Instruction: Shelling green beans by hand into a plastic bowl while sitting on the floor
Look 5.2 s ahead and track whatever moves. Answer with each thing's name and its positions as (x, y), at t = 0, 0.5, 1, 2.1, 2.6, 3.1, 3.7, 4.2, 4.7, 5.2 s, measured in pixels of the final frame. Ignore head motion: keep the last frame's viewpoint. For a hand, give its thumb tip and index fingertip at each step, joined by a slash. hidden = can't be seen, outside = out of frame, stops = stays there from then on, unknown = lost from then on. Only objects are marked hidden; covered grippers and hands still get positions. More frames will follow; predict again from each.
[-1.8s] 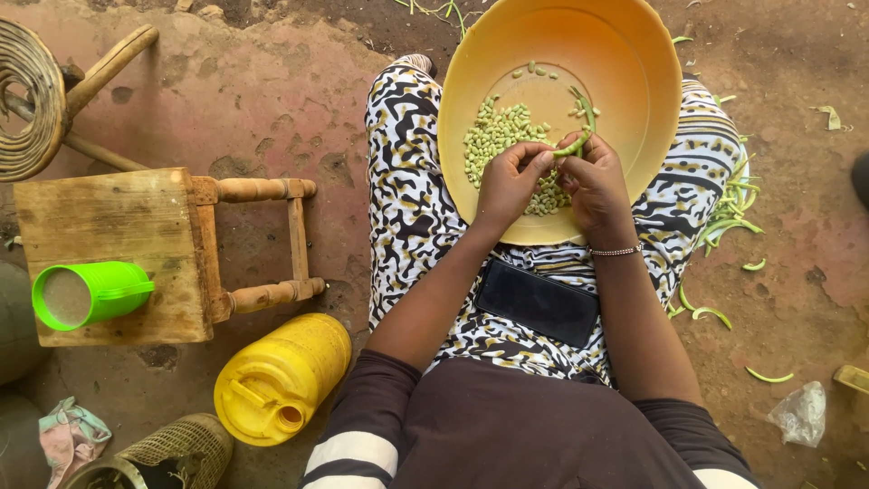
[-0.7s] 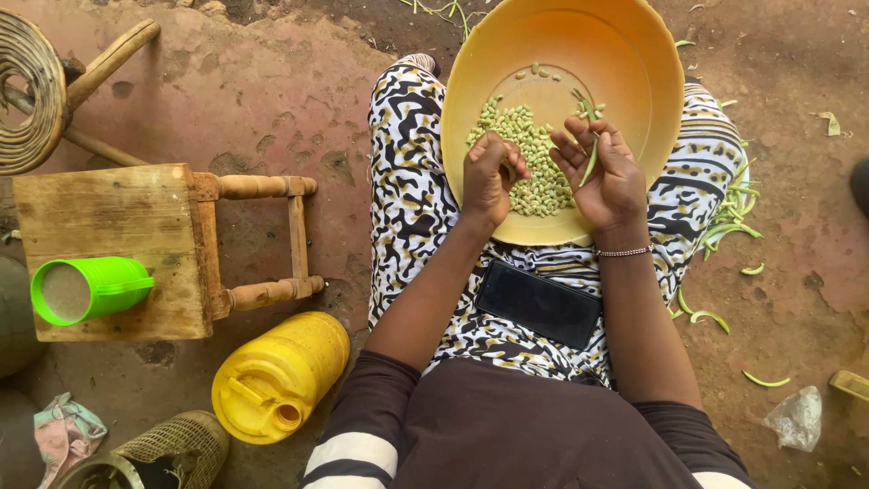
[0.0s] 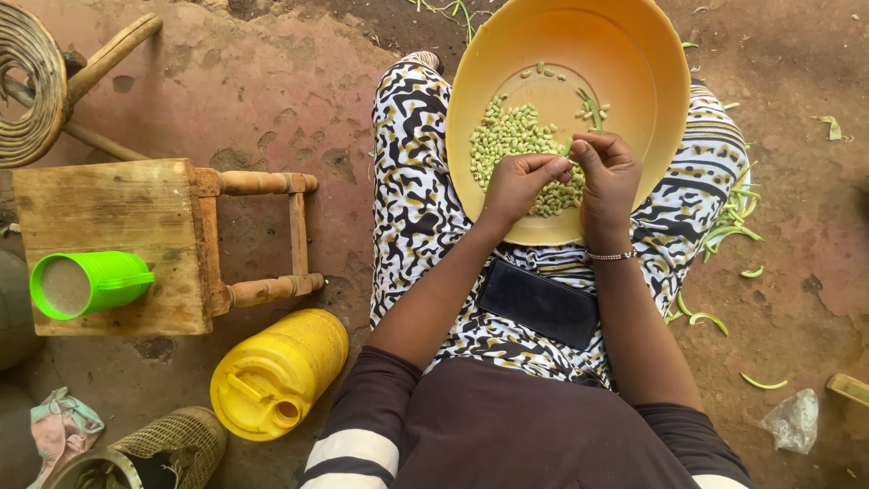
green bean pod: (570, 158) (555, 147) (558, 150) (553, 161) (564, 156) (559, 157) (554, 153) (547, 151) (565, 152) (526, 170)
left hand: (565, 162)/(569, 165) (545, 149)/(553, 149) (547, 150)/(559, 148) (547, 157)/(550, 156) (556, 163)/(557, 163) (548, 160)/(550, 159) (542, 154)/(548, 156) (545, 150)/(551, 150) (558, 146)/(555, 141) (516, 122)/(541, 125)
right hand: (573, 142)/(577, 137) (559, 148)/(560, 147) (584, 145)/(586, 133) (558, 159)/(567, 149) (577, 151)/(585, 148) (567, 152)/(574, 144) (569, 145)/(563, 146) (557, 152)/(555, 144) (587, 139)/(576, 147) (511, 190)/(522, 160)

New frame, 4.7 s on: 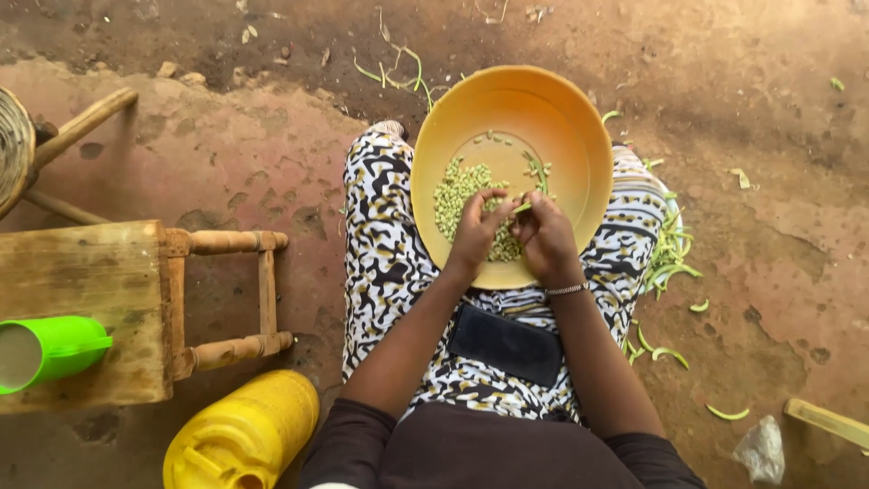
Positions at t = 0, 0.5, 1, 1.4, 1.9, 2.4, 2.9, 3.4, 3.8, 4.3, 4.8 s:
green bean pod: (520, 206) (487, 223) (572, 204) hidden hidden hidden hidden hidden hidden hidden hidden
slender green bean pod: (539, 171) (539, 171) (539, 171) (539, 171) (519, 175) (500, 179) (510, 178) (512, 192) stops
left hand: (512, 202)/(510, 197) (474, 183)/(496, 184) (483, 194)/(499, 189) (489, 198)/(500, 191) (483, 198)/(491, 191) (492, 200)/(490, 186) (499, 208)/(509, 220) (504, 209)/(509, 225) (504, 206)/(505, 217) (485, 203)/(495, 211) (487, 202)/(487, 197)
right hand: (537, 194)/(529, 201) (475, 241)/(483, 215) (569, 214)/(558, 211) (623, 349)/(626, 331) (531, 181)/(536, 174) (494, 195)/(501, 184) (512, 186)/(508, 195) (520, 189)/(510, 200) (509, 188)/(507, 198) (502, 192)/(500, 203) (494, 195)/(494, 204)

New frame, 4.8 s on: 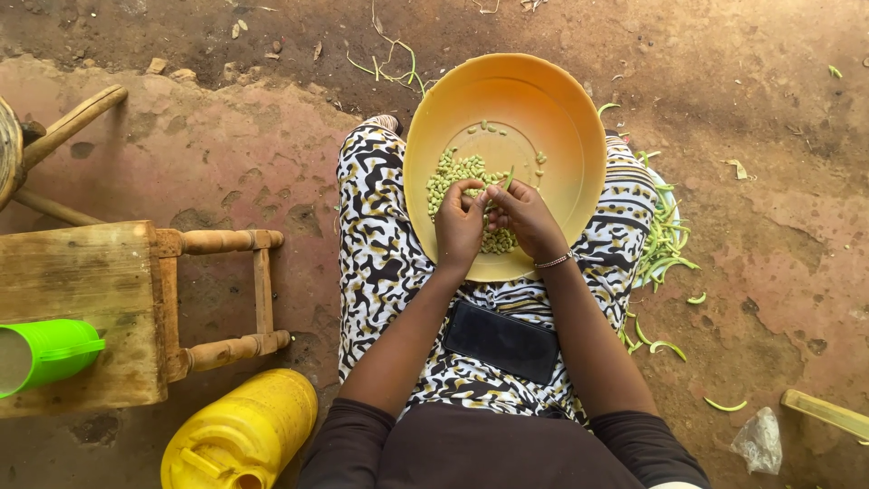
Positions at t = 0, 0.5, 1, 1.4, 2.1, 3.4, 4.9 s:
slender green bean pod: (506, 183) (527, 180) (518, 181) (502, 179) (517, 181) (508, 198) (431, 175)
left hand: (485, 194)/(484, 189) (495, 198)/(496, 208) (486, 195)/(493, 200) (483, 194)/(495, 206) (493, 205)/(492, 212) (501, 201)/(503, 200) (442, 184)/(451, 192)
right hand: (491, 187)/(491, 196) (502, 183)/(513, 189) (495, 184)/(505, 190) (489, 188)/(490, 189) (520, 169)/(512, 171) (518, 174)/(501, 169) (500, 189)/(497, 178)

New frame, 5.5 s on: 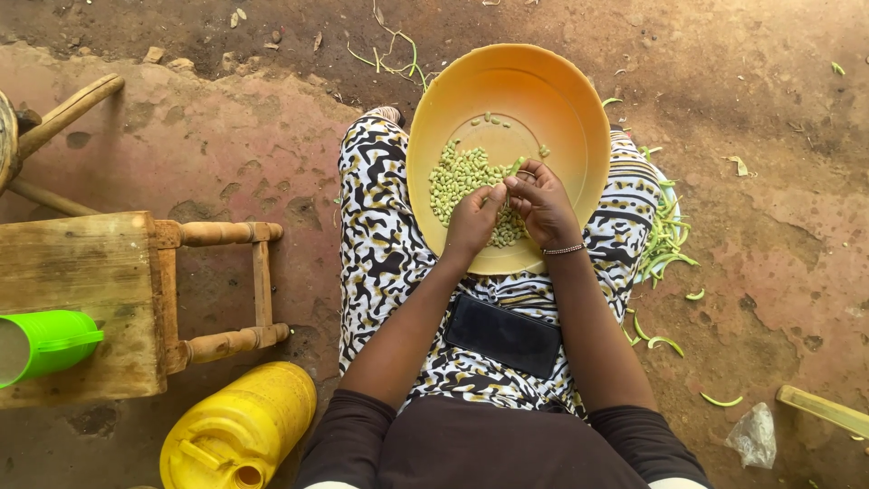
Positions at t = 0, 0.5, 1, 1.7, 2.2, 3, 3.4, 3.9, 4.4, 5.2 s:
slender green bean pod: (512, 174) (492, 180) (488, 184) (490, 191) (497, 186) (498, 181) (505, 178) (494, 186) (492, 187) (509, 186)
left hand: (504, 186)/(506, 210) (483, 175)/(486, 173) (478, 179)/(479, 173) (488, 183)/(491, 184) (492, 182)/(492, 190) (483, 183)/(487, 192) (485, 184)/(489, 194) (477, 182)/(482, 192) (479, 181)/(482, 188) (495, 184)/(489, 184)
right hand: (512, 178)/(520, 167) (496, 187)/(486, 188) (489, 194)/(489, 199) (485, 203)/(492, 204) (503, 174)/(501, 178) (499, 185)/(497, 177) (522, 170)/(510, 176) (505, 180)/(499, 175) (510, 177)/(507, 185) (495, 188)/(506, 183)

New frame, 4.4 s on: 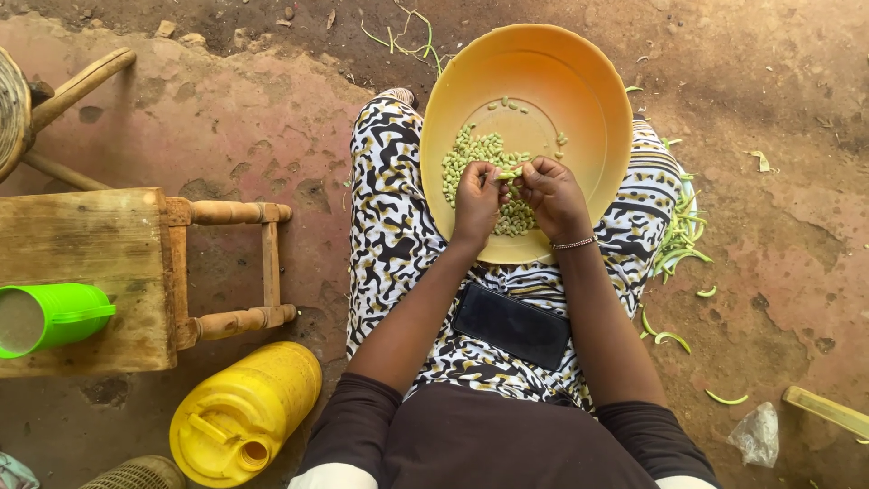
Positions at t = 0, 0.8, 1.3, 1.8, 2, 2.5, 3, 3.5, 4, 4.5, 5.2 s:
slender green bean pod: (509, 174) (528, 173) (569, 154) hidden hidden hidden hidden hidden hidden hidden hidden
left hand: (496, 168)/(499, 175) (513, 171)/(506, 170) (506, 181)/(516, 169) (540, 224)/(531, 182) (525, 219)/(537, 186) (541, 225)/(541, 191) (533, 226)/(537, 207) (532, 219)/(542, 200) (541, 209)/(553, 191) stops
right hand: (528, 165)/(525, 173) (513, 175)/(524, 171) (569, 153)/(585, 152) (654, 311)/(662, 304) (604, 334)/(613, 329) (622, 308)/(623, 306) (631, 242)/(663, 243) (628, 234)/(653, 221) (635, 234)/(650, 225) (640, 235)/(655, 226) (641, 228)/(655, 223)

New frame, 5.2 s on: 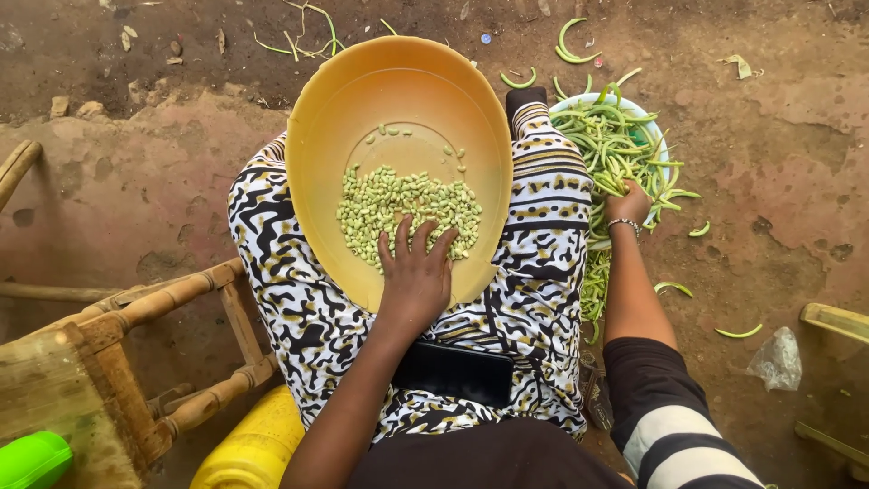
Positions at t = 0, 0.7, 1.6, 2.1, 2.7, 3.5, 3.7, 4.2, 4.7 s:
bunch of green bean pods: (619, 177) (637, 175) (687, 172) (399, 199) stops
short green bean pod: hidden hidden hidden hidden hidden (425, 215) (440, 229) (417, 221) (414, 229)
left hand: (444, 262)/(453, 233) (446, 263)/(455, 236) (454, 256)/(450, 231) (397, 226)/(392, 207) (400, 223)/(403, 213) (425, 229)/(417, 211) (400, 220)/(404, 197) (402, 206)/(416, 198) (388, 204)/(407, 198)
right hand: (605, 189)/(620, 179) (633, 189)/(644, 179) (676, 173)/(705, 166) (416, 186)/(423, 149) (452, 161)/(444, 152) (435, 188)/(423, 197) (443, 194)/(434, 218) (417, 222)/(427, 246) (411, 249)/(413, 249)

